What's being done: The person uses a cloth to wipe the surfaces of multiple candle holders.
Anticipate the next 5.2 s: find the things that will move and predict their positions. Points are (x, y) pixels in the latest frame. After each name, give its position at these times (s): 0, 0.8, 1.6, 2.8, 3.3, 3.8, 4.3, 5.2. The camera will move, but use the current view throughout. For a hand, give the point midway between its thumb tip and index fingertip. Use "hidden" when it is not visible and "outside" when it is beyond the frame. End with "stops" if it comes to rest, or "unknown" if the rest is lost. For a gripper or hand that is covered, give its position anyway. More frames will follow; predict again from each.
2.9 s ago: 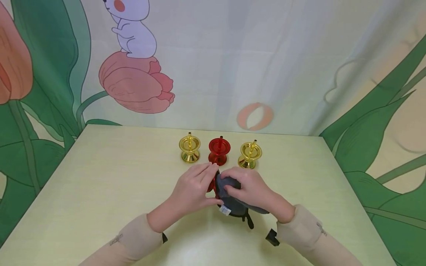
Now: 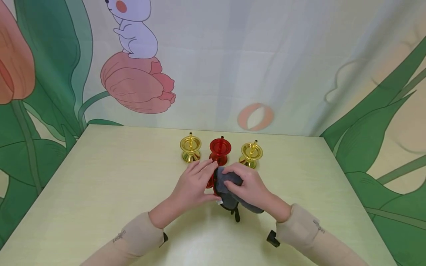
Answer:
dark gray cloth: (234, 192) (235, 189) (237, 184) (236, 195) stops
left hand: (219, 178) (219, 176) (213, 172) (221, 178) (220, 179) (219, 173) (217, 170) (223, 175)
right hand: (223, 175) (224, 169) (236, 157) (225, 171) (226, 169) (225, 169) (227, 169) (229, 167)

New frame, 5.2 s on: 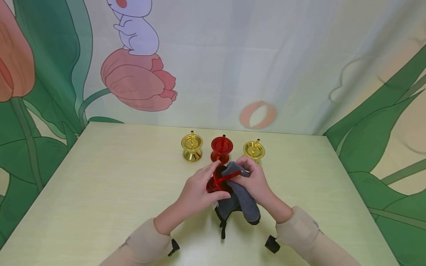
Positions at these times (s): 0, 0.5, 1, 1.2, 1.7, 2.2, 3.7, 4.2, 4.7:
red candle holder: (216, 182) (216, 185) (215, 187) (216, 182) (214, 190) (215, 182) (216, 191) (207, 177) (205, 172)
dark gray cloth: (238, 195) (239, 195) (239, 195) (237, 194) (239, 196) (237, 193) (240, 187) (232, 178) (228, 185)
left hand: (225, 174) (224, 172) (221, 168) (223, 170) (222, 170) (224, 173) (223, 179) (205, 160) (203, 157)

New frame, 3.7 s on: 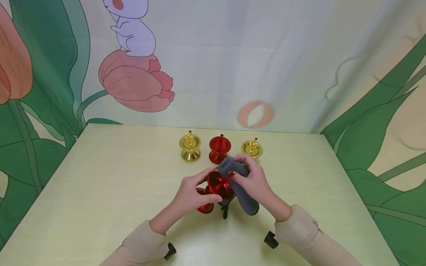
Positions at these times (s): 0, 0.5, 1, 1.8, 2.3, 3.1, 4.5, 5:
red candle holder: (214, 190) (205, 176) (203, 171) (210, 177) (214, 181) (217, 177) (219, 182) (220, 182)
dark gray cloth: (238, 185) (230, 177) (226, 184) (229, 188) (232, 190) (235, 188) (238, 192) (240, 192)
left hand: (220, 178) (203, 159) (201, 156) (209, 161) (211, 164) (209, 160) (215, 164) (215, 165)

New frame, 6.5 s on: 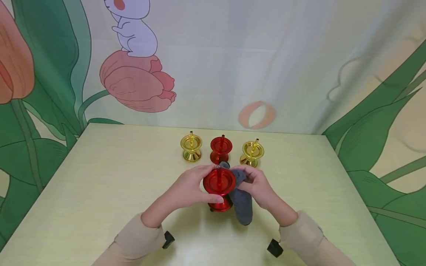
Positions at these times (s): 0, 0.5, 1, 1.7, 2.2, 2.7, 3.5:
red candle holder: (220, 188) (216, 187) (188, 176) (156, 163) (153, 160) (155, 155) (159, 149)
dark gray cloth: (241, 193) (242, 190) (286, 179) (304, 175) (313, 172) (292, 167) (290, 165)
left hand: (220, 178) (217, 180) (189, 169) (159, 155) (157, 154) (159, 150) (162, 143)
right hand: (230, 173) (238, 172) (289, 160) unknown

